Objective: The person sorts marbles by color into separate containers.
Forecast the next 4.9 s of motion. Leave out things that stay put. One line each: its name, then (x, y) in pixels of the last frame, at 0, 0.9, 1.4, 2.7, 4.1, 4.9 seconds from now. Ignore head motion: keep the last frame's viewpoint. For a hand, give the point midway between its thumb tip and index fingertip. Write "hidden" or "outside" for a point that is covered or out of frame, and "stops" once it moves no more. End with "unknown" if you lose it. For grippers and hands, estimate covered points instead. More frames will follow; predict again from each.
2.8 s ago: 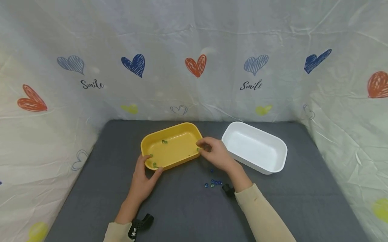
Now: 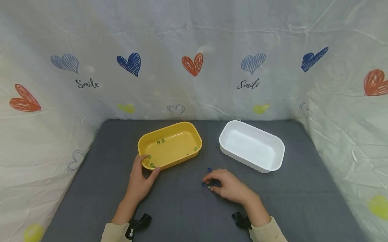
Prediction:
green glass marble: (209, 187) (208, 179) hidden (198, 145) (155, 165) (155, 165)
right hand: (205, 186) (205, 179) (206, 170) (195, 145) (198, 149) (224, 156)

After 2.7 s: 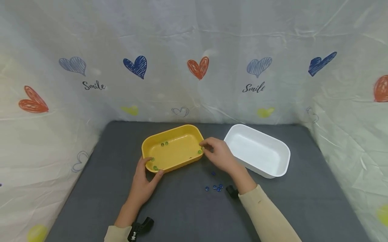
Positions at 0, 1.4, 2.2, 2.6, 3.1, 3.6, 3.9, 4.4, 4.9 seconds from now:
green glass marble: (202, 148) (159, 167) stops
right hand: (200, 148) (202, 152) (229, 159) (257, 162) (285, 161) (279, 160) (278, 161) stops

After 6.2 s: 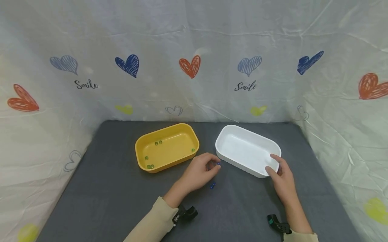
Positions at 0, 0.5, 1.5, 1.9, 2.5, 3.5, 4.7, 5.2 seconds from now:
blue glass marble: (218, 163) (224, 152) (258, 143) stops
blue glass marble: hidden hidden hidden hidden hidden (207, 170) (210, 168) (218, 163)
left hand: (219, 165) (225, 153) (227, 153) (225, 153) (216, 157) (210, 171) (213, 170) (220, 165)

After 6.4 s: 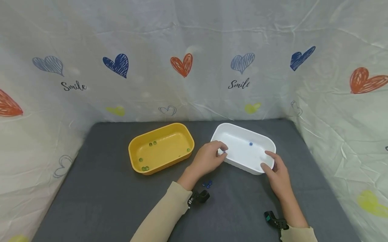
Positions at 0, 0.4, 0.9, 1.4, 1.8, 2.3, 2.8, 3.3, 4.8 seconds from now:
blue glass marble: (224, 151) (260, 153) stops
blue glass marble: (204, 184) (204, 184) (204, 184) (204, 184) (204, 184) (204, 184) (204, 184) (205, 183) (222, 148)
left hand: (225, 152) (225, 154) (221, 154) (216, 157) (211, 162) (207, 174) (208, 185) (207, 183) (221, 149)

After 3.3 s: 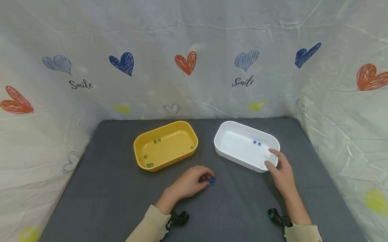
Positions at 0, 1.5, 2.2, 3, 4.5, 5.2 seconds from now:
blue glass marble: (209, 180) (226, 143) (245, 156) (245, 156) (245, 156) hidden
left hand: (210, 180) (225, 146) (220, 148) (213, 158) (214, 181) (212, 182)

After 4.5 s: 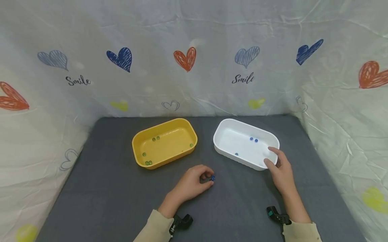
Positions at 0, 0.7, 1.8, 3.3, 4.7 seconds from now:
blue glass marble: (211, 180) (211, 179) hidden (221, 150) hidden
left hand: (213, 179) (211, 180) (219, 160) (223, 151) (216, 169)

